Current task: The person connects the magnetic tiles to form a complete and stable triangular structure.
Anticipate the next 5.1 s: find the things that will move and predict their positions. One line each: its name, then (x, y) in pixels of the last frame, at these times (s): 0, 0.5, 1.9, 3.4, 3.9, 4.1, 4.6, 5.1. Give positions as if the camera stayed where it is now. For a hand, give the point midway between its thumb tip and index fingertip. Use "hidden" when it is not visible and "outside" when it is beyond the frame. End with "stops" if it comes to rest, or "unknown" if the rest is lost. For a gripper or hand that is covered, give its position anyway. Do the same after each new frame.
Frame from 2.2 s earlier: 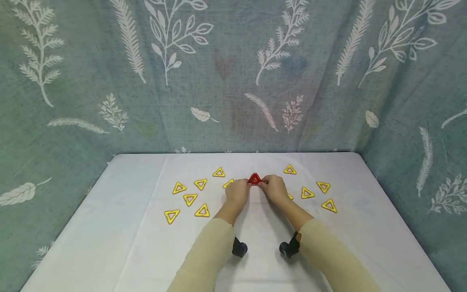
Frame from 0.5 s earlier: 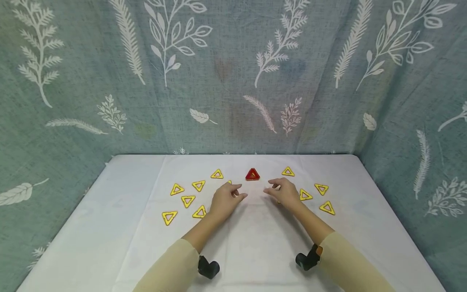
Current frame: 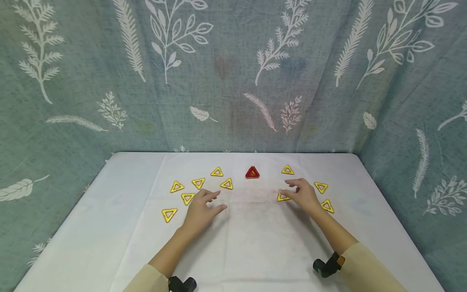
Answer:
yellow and red triangular magnetic tile: (200, 211) (200, 211) (212, 218) (248, 223) stops
yellow and red triangular magnetic tile: (283, 196) (283, 196) (277, 209) (260, 224) stops
left hand: (215, 198) (193, 206) (207, 217) (243, 223) (244, 224) (243, 223) (227, 196) (222, 182)
right hand: (274, 186) (276, 193) (264, 209) (250, 223) stops

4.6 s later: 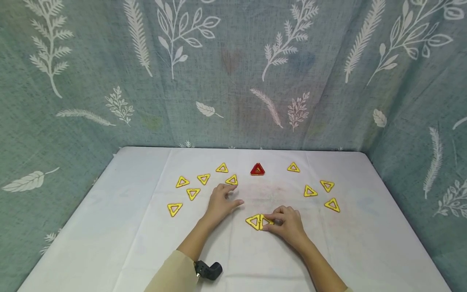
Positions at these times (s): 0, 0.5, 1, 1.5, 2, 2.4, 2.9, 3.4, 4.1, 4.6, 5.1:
yellow and red triangular magnetic tile: (232, 180) (232, 181) (234, 184) (239, 192) (243, 203) (246, 208) (249, 211) stops
left hand: (232, 193) (227, 178) (230, 183) (234, 193) (238, 205) (241, 210) (244, 215) (244, 215) (244, 212) (235, 206) (208, 204)

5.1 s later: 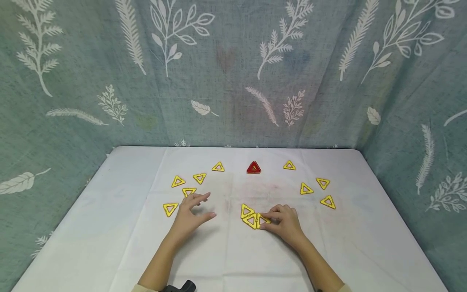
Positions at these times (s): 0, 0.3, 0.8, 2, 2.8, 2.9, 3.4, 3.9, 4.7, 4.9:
yellow and red triangular magnetic tile: (170, 208) (170, 208) (170, 208) (174, 216) (183, 220) (187, 220) (196, 222) (207, 225) (227, 230) (230, 229)
left hand: (205, 203) (184, 204) (161, 206) (167, 216) (176, 218) (178, 219) (189, 222) (200, 225) (219, 229) (223, 229)

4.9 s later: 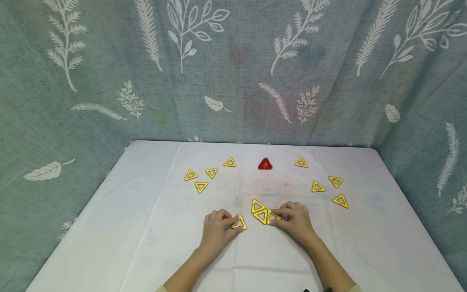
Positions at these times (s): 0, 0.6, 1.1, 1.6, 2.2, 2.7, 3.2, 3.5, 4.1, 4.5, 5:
yellow and red triangular magnetic tile: (257, 207) (257, 207) (257, 207) (257, 207) (257, 207) (259, 209) (259, 212) (259, 213) (261, 215) (259, 216) (256, 217)
yellow and red triangular magnetic tile: (240, 223) (253, 223) (256, 221) (256, 225) (257, 227) (256, 227) (256, 228) (258, 230) (263, 233) (264, 235) (265, 230)
left hand: (233, 223) (247, 224) (247, 218) (248, 202) (246, 208) (246, 212) (249, 214) (250, 215) stops
right hand: (262, 216) (262, 216) (262, 216) (265, 218) (267, 218) (263, 215) (257, 217) (257, 216) (258, 214) (255, 220) (258, 228)

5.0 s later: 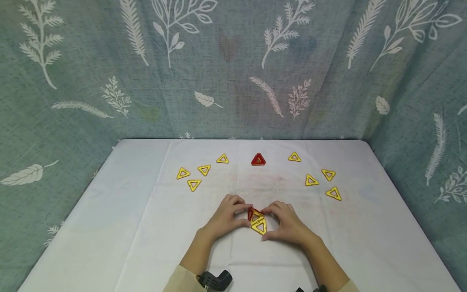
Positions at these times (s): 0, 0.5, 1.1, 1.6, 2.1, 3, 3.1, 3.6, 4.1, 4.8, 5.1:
yellow and red triangular magnetic tile: (260, 226) (262, 223) (262, 215) (262, 215) (259, 215) (262, 216) (262, 216) (260, 215) (258, 219) (258, 218) (258, 214)
right hand: (252, 225) (256, 223) (261, 216) (257, 213) (252, 215) (251, 217) (251, 217) (250, 215) (252, 218) (253, 218) (254, 215)

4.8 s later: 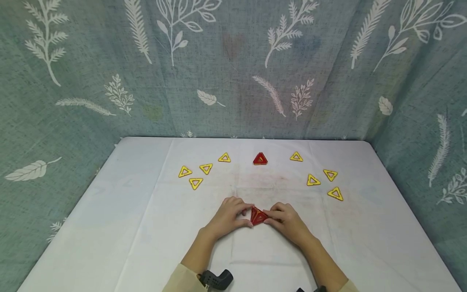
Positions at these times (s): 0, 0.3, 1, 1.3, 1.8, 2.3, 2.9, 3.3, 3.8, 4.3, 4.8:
yellow and red triangular magnetic tile: (258, 218) (258, 214) (258, 203) (259, 196) (260, 184) (260, 175) stops
yellow and red triangular magnetic tile: (260, 213) (261, 209) (260, 199) (261, 192) (262, 181) (263, 172) stops
yellow and red triangular magnetic tile: (254, 215) (255, 210) (255, 199) (256, 193) (257, 181) (258, 172) stops
yellow and red triangular magnetic tile: (260, 217) (259, 213) (258, 202) (259, 195) (260, 184) (260, 174) stops
left hand: (245, 215) (244, 212) (245, 202) (246, 194) (247, 183) (247, 173) (247, 170) (239, 175) (226, 185) (201, 187) (184, 182)
right hand: (254, 217) (255, 214) (254, 205) (254, 197) (255, 186) (255, 176) (257, 172) (262, 177) (275, 189) (298, 195) (322, 195)

